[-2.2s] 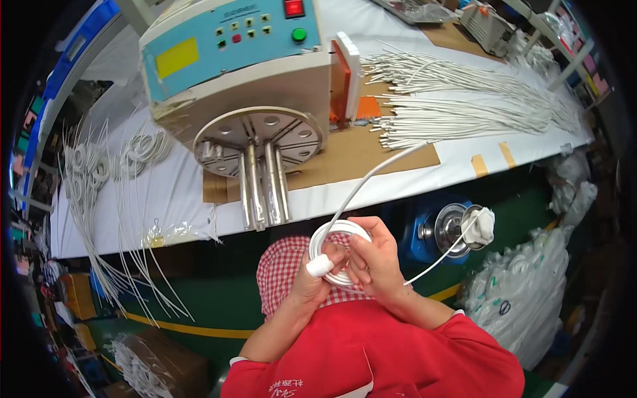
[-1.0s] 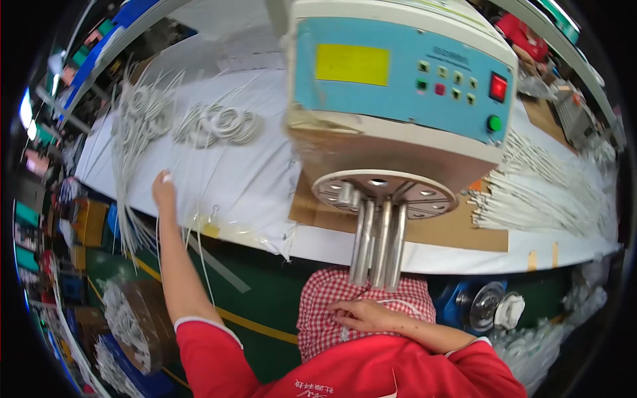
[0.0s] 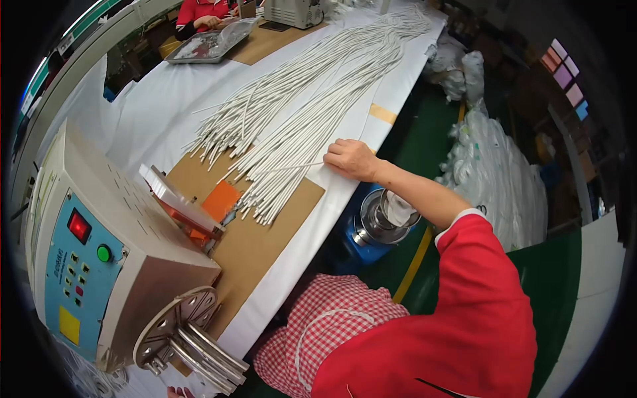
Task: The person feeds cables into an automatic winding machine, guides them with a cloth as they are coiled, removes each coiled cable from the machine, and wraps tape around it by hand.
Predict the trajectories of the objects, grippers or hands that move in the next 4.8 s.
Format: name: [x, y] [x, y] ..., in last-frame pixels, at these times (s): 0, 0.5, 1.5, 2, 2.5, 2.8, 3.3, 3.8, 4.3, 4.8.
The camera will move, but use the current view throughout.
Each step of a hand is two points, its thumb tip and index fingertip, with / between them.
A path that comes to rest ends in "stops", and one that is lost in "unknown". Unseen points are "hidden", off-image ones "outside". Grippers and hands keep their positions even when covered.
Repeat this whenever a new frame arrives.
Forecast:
long white cable: [320, 164] [311, 163] [337, 158] [292, 287] [246, 262] [234, 272] [239, 251] stops
white cloth: [400, 208] [400, 208] [400, 208] [400, 208] [400, 208] [400, 208] [397, 201] [404, 199] [392, 208] [387, 212]
left hand: [171, 395]/[169, 389] [177, 391]/[178, 387] [175, 387]/[172, 382] outside [165, 377]/[185, 378] [160, 368]/[169, 365] [195, 372]/[187, 362] [192, 369]/[184, 358] [193, 365]/[188, 354] [197, 369]/[192, 359]
right hand: [329, 163]/[333, 161] [313, 160]/[319, 158] [345, 166]/[343, 160] [247, 390]/[242, 381] [167, 362]/[171, 357] [174, 364]/[170, 357] [396, 202]/[403, 176] [407, 178]/[407, 177] [393, 243]/[390, 214] [387, 246]/[388, 216]

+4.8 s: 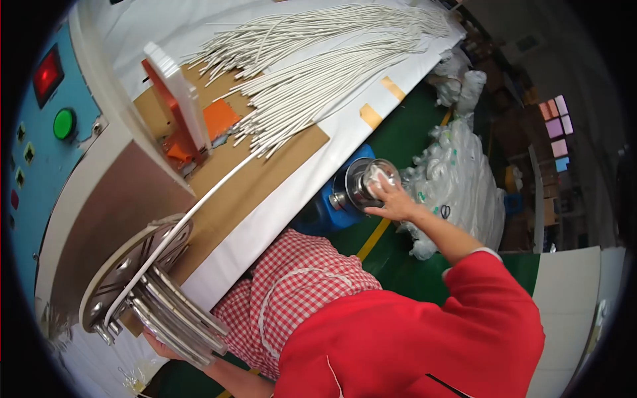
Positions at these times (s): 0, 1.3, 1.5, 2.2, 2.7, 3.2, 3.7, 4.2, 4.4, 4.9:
long white cable: [217, 186] [217, 186] [217, 186] [245, 196] [220, 249] [203, 295] [211, 285] [211, 282] [211, 280] [209, 286]
white cloth: [377, 179] [382, 175] [383, 180] [148, 294] [239, 258] [223, 270] [223, 263] [224, 266] stops
left hand: [150, 326]/[145, 312] [137, 354]/[155, 351] [140, 349]/[126, 335] [111, 365]/[93, 358] [102, 258]/[60, 216] [163, 396]/[159, 382] [170, 383]/[162, 367] [170, 375]/[161, 363] [169, 372]/[161, 361] [169, 367]/[158, 355]
right hand: [370, 212]/[374, 184] [382, 187]/[382, 170] [385, 186]/[384, 173] [168, 311]/[138, 310] [250, 271]/[228, 273] [224, 289]/[205, 286] [220, 287]/[203, 280] [221, 293]/[200, 288] stops

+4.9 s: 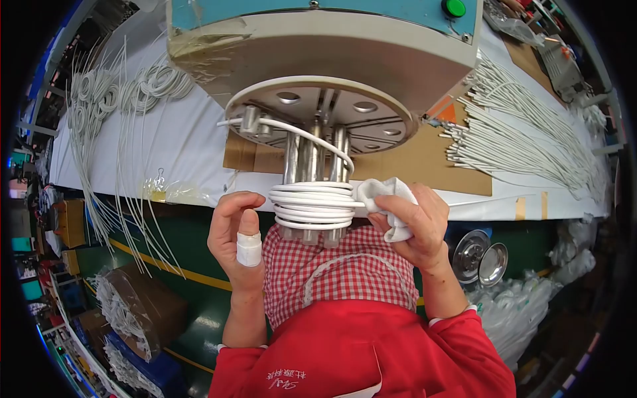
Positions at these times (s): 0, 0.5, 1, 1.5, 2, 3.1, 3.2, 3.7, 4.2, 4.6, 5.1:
long white cable: [313, 204] [313, 203] [298, 205] [309, 204] [342, 181] [410, 256] [422, 232] [416, 179] [419, 190] [412, 181] [411, 184]
white cloth: [388, 204] [495, 185] [550, 219] [498, 261] stops
left hand: [254, 214]/[253, 197] [326, 213]/[317, 208] [326, 211]/[315, 208] [339, 214]/[324, 205] [344, 226]/[317, 160] [418, 257]/[415, 234] [434, 229]/[432, 210] [436, 173]/[422, 176] [442, 182]/[425, 181] [438, 186]/[421, 179] [434, 168]/[421, 174]
right hand: [373, 217]/[382, 196] [500, 190]/[501, 172] [552, 218]/[562, 216] [468, 212]/[484, 185] [353, 212]/[359, 157] [408, 252]/[413, 220] [421, 218]/[429, 189] [434, 168]/[432, 152] [439, 177]/[437, 158] [435, 158]/[430, 148] [438, 164]/[430, 151]

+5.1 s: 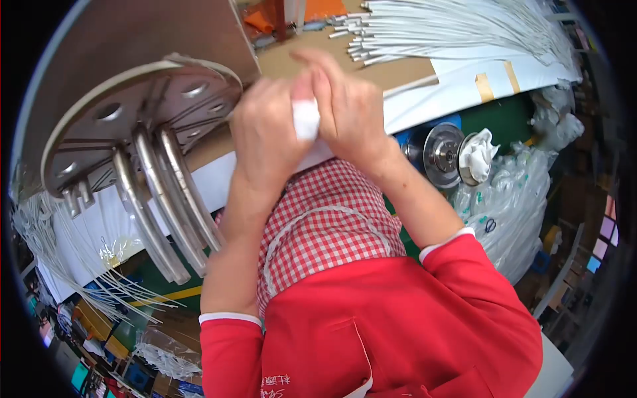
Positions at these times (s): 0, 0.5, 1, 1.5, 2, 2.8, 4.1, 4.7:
long white cable: [311, 114] [302, 115] [307, 147] [299, 213] [283, 203] [279, 203] [309, 212] [326, 194]
white tape strip: hidden hidden hidden hidden hidden outside [334, 240] [287, 171]
left hand: [311, 87]/[302, 102] [290, 99]/[294, 120] [310, 108]/[302, 126] [288, 193]/[298, 201] [260, 186]/[271, 192] [261, 182]/[266, 175] [328, 205]/[332, 171] [277, 185]/[262, 133]
right hand: [317, 77]/[301, 65] [313, 68]/[292, 73] [313, 112]/[292, 97] [287, 204]/[285, 189] outside outside [335, 212]/[318, 194] [313, 215]/[289, 201]

